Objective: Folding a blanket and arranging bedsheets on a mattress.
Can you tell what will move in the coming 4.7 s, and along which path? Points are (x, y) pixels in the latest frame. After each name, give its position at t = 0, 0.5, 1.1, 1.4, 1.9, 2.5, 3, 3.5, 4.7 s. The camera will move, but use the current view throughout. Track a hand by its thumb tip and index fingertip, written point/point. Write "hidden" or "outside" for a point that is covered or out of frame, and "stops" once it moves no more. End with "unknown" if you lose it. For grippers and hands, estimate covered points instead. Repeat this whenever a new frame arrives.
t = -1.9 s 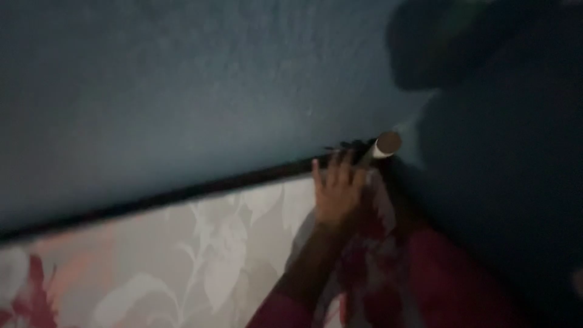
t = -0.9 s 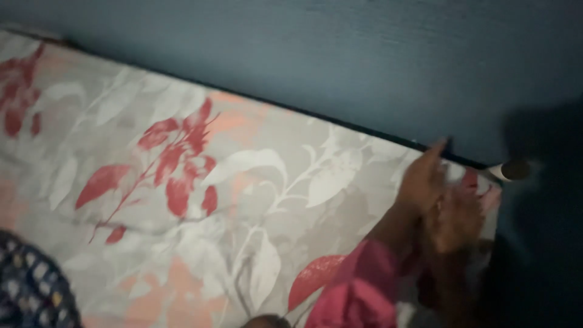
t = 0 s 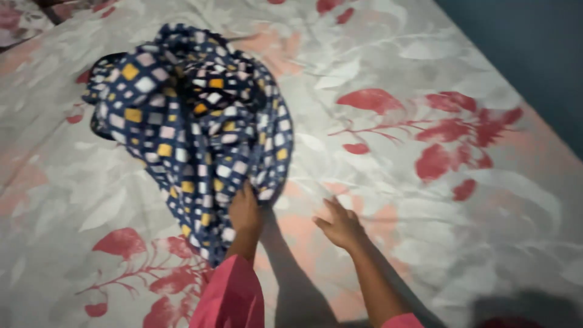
navy blanket with colored squares: (193, 132) (195, 162) (205, 156) (210, 159) (186, 187) (66, 213) (11, 238) (37, 274) (36, 259)
left hand: (262, 204)/(248, 183) (247, 132)/(226, 122) (285, 171)/(284, 176) (252, 175)/(266, 176) (168, 161)/(188, 169) (25, 154)/(14, 134) outside outside outside
right hand: (315, 220)/(326, 197) (328, 191)/(336, 169) (319, 183)/(325, 170) (296, 164)/(292, 161) (267, 137)/(249, 144) (177, 167)/(172, 156) (85, 186)/(61, 114) (54, 238)/(50, 217) (39, 142)/(28, 134)

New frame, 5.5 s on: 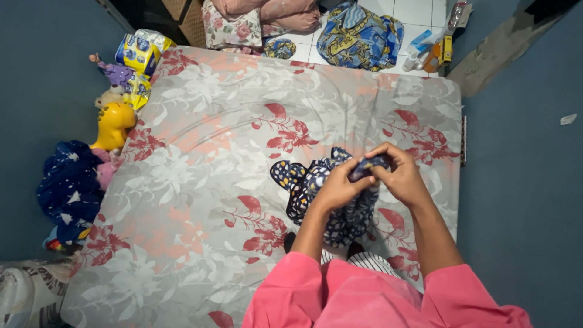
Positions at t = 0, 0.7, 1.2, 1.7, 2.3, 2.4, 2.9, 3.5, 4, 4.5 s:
navy blanket with colored squares: (339, 200) (328, 183) (357, 180) (344, 187) (354, 180) (355, 173) (370, 174) (372, 155) (340, 137) (321, 190)
left hand: (370, 177)/(366, 161) (284, 155)/(285, 142) (308, 212)/(308, 201) (326, 156)/(322, 149) (305, 195)/(301, 191) (284, 209)/(280, 208) (364, 165)/(349, 134) (322, 170)/(311, 150) (219, 136)/(217, 133) (213, 174)/(219, 181)
right hand: (372, 168)/(369, 156) (389, 157)/(388, 148) (472, 86)/(482, 79) (403, 164)/(408, 123) (419, 116)/(412, 103) (454, 100)/(449, 93) (400, 112)/(403, 93) (467, 70)/(469, 58) (497, 27)/(501, 6) (420, 128)/(423, 119)

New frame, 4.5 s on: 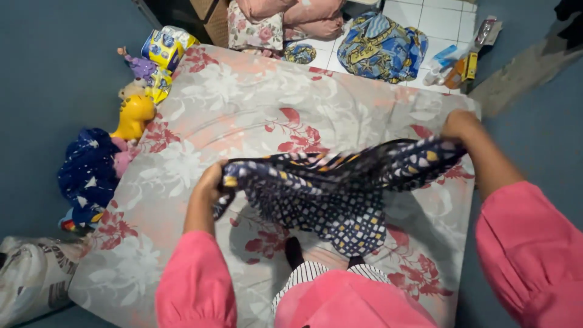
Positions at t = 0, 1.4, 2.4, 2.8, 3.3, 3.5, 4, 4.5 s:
navy blanket with colored squares: (332, 187) (325, 189) (320, 188) (339, 211) (337, 212) (334, 208) (331, 207) (329, 199)
left hand: (229, 161)/(234, 168) (269, 112)/(271, 110) (224, 148)/(220, 147) (332, 189)/(322, 158) (319, 181)/(323, 169) (313, 176)/(317, 163) (300, 173)/(305, 160) (281, 181)/(278, 166)
right hand: (441, 134)/(447, 125) (356, 175)/(352, 163) (385, 154)/(391, 149) (330, 183)/(329, 173) (345, 190)/(348, 179) (351, 191)/(356, 183) (339, 197)/(339, 189) (344, 162)/(341, 155)

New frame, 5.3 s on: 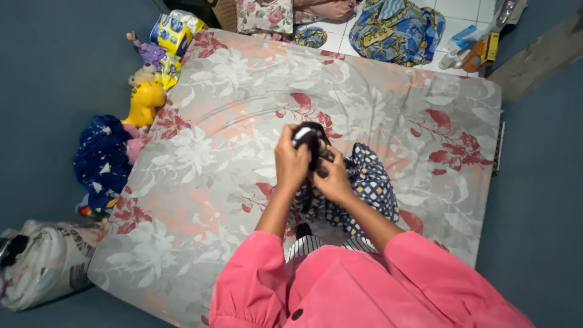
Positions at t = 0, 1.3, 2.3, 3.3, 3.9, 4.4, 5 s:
navy blanket with colored squares: (346, 187) (270, 190) (315, 192) (310, 181) (300, 176) (282, 181) (275, 195)
left hand: (303, 144)/(301, 131) (167, 162)/(161, 152) (290, 140)/(285, 132) (275, 143)/(272, 143) (225, 125)/(230, 129) (191, 136)/(196, 131) (203, 189)/(217, 179)
right hand: (311, 174)/(314, 161) (303, 179)/(305, 174) (311, 160)/(309, 149) (324, 158)/(335, 154) (358, 196)/(362, 182) (353, 178)/(353, 169) (304, 171)/(299, 168)

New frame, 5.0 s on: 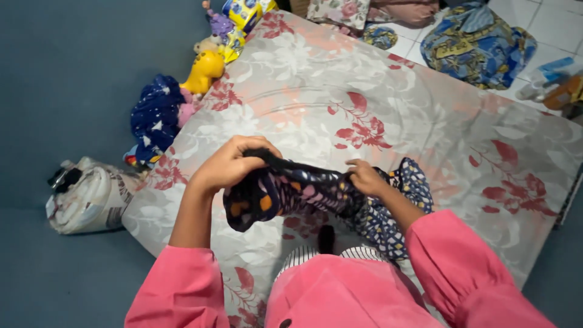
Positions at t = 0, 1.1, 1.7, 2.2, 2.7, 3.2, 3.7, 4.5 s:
navy blanket with colored squares: (319, 193) (298, 195) (326, 174) (337, 184) (352, 226) (357, 230) (353, 231) (354, 205)
left hand: (262, 166)/(276, 160) (224, 152)/(233, 147) (225, 148)/(229, 140) (249, 159)/(247, 153) (345, 210)/(339, 188) (343, 223)/(340, 204) (342, 210)/(336, 201) (307, 162)/(306, 159)
right hand: (351, 178)/(347, 174) (323, 196)/(323, 190) (426, 106)/(431, 111) (398, 136)/(395, 131) (347, 204)/(341, 195) (351, 218)/(346, 213) (358, 222)/(357, 212) (389, 219)/(401, 212)

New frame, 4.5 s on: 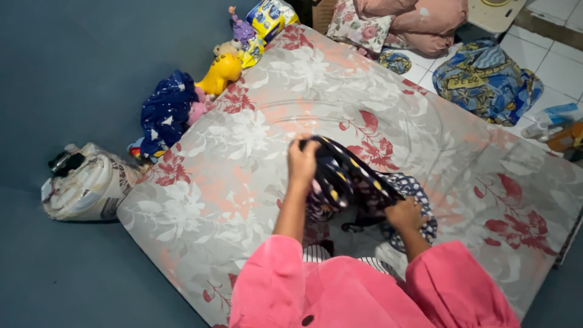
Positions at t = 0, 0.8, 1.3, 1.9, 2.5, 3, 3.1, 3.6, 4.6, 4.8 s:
navy blanket with colored squares: (355, 190) (305, 156) (307, 154) (342, 161) (330, 179) (345, 205) (347, 205) (348, 189) (346, 205) (340, 205)
left hand: (315, 142)/(314, 139) (252, 79)/(253, 78) (231, 76)/(232, 72) (220, 114)/(221, 111) (228, 139)/(223, 139) (359, 195)/(354, 176) (356, 191)/(353, 181) (327, 152)/(323, 149) (329, 185)/(339, 190) (354, 199)/(357, 200)
right hand: (386, 207)/(398, 201) (326, 187)/(327, 176) (315, 194)/(315, 183) (463, 139)/(466, 132) (433, 174)/(423, 165) (363, 191)/(358, 181) (366, 193)/(363, 181) (378, 205)/(382, 195) (391, 187)/(390, 183) (384, 193)/(386, 191)

